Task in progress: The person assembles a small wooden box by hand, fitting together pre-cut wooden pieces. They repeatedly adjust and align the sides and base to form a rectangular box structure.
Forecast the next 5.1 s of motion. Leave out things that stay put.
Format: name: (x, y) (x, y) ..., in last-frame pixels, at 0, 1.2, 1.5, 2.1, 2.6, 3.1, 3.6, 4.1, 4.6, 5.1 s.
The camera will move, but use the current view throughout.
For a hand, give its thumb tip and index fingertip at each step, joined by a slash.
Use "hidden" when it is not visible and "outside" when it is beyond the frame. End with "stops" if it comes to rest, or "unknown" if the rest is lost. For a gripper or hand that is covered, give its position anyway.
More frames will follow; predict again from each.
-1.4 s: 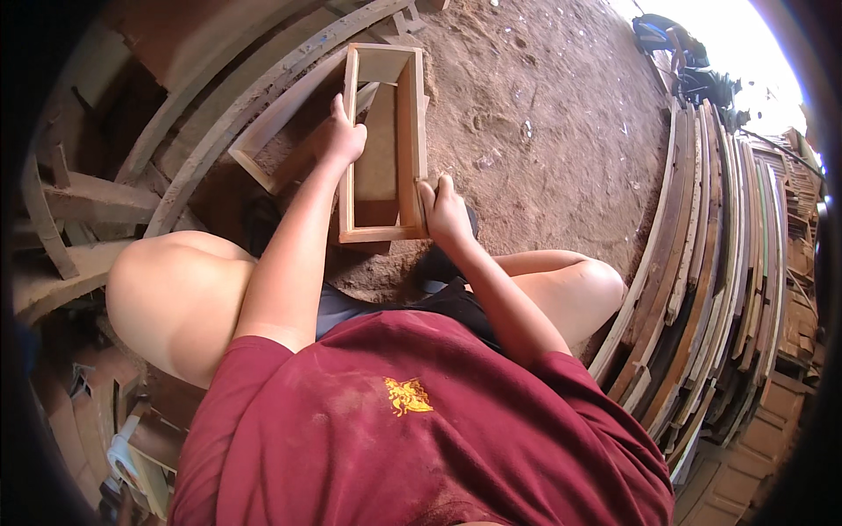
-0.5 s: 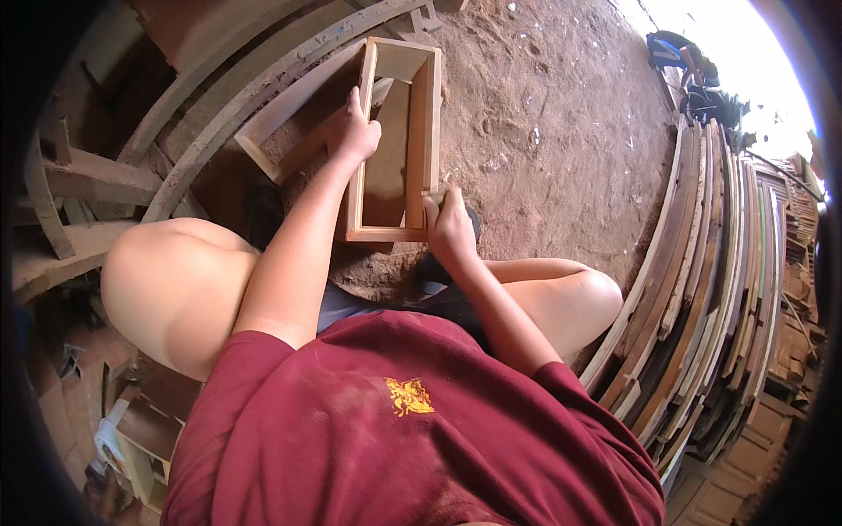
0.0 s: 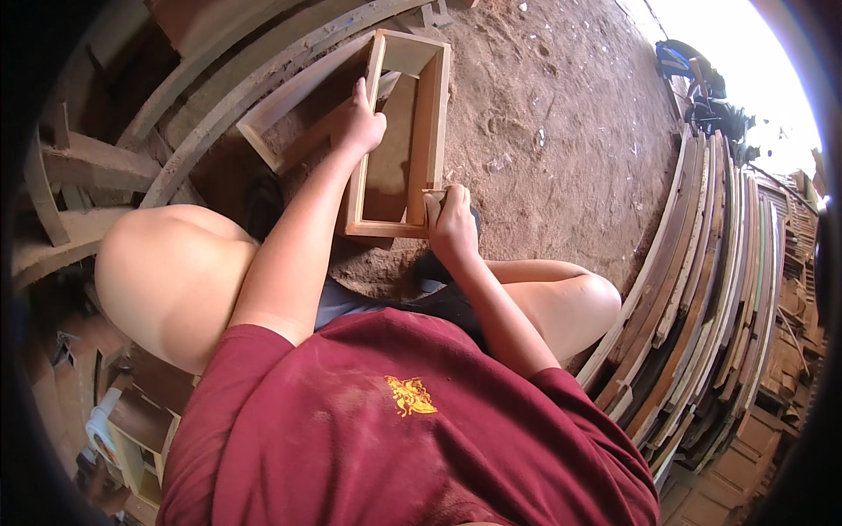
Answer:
folded piece of sandpaper: (435, 196) (442, 179) (447, 161) (432, 194) (436, 190) (444, 181) (449, 213) (451, 227) (480, 205) (480, 192)
right hand: (431, 197)/(448, 195) (431, 182)/(449, 177) (433, 169)/(449, 160) (426, 196)/(440, 189) (431, 194)/(448, 183) (442, 179)/(458, 174) (445, 206)/(450, 207) (462, 200)/(456, 209) (484, 193)/(483, 198) (458, 199)/(482, 190)

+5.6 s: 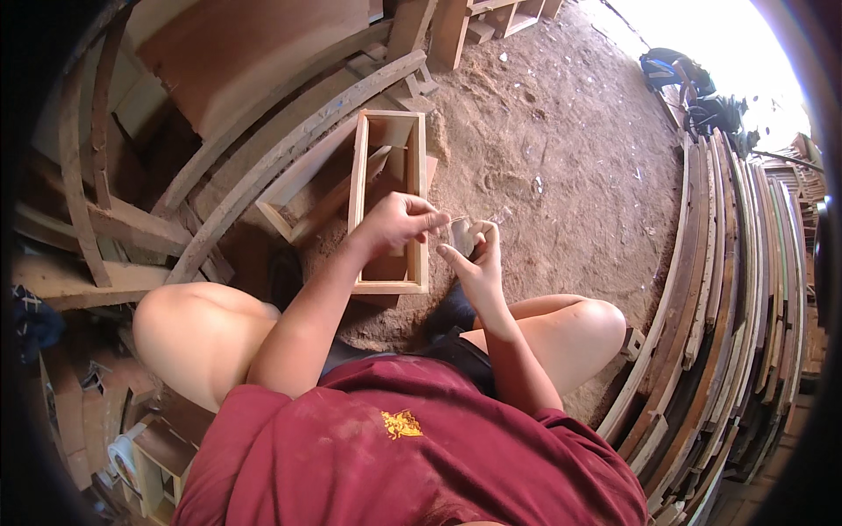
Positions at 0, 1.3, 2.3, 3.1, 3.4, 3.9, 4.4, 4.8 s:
folded piece of sandpaper: (464, 235) (461, 254) (443, 255) (441, 284) (443, 284) (445, 275) (447, 267) (443, 276)
left hand: (444, 219)/(440, 223) (441, 223)/(439, 231) (370, 187)/(342, 176) (374, 197)/(371, 199) (377, 197)/(374, 196) (376, 195)/(367, 192) (383, 197)/(377, 196) (381, 198)/(370, 194)
right hand: (442, 245)/(468, 234) (485, 229)/(471, 232) (433, 261)/(443, 256) (433, 286)/(445, 287) (437, 286)/(451, 292) (436, 277)/(452, 282) stops

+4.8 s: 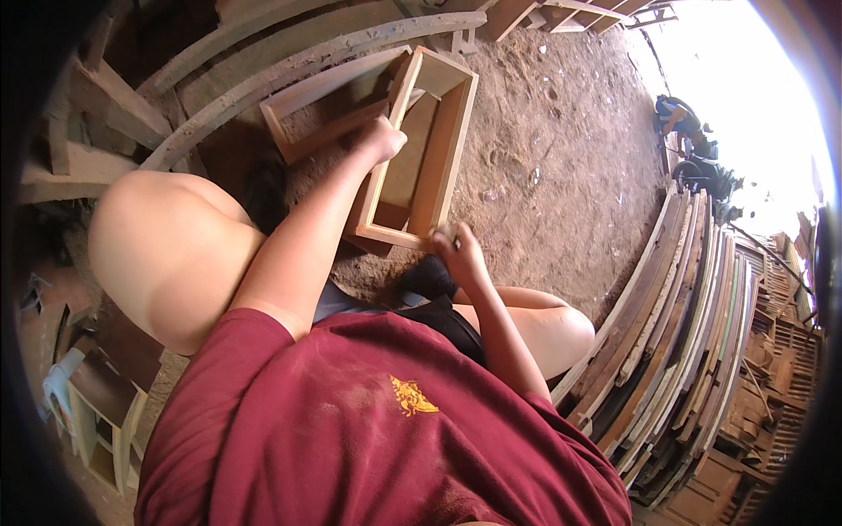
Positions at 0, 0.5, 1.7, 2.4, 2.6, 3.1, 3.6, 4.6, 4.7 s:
folded piece of sandpaper: (442, 237) (444, 239) (437, 250) (456, 244) (466, 237) (447, 249) (448, 229) (436, 228) (436, 229)
right hand: (438, 236)/(451, 240) (438, 240)/(451, 242) (427, 265)/(444, 249) (458, 247)/(454, 233) (462, 244)/(463, 235) (461, 253)/(448, 246) (443, 226)/(448, 231) (435, 231)/(441, 232) (427, 230)/(439, 228)

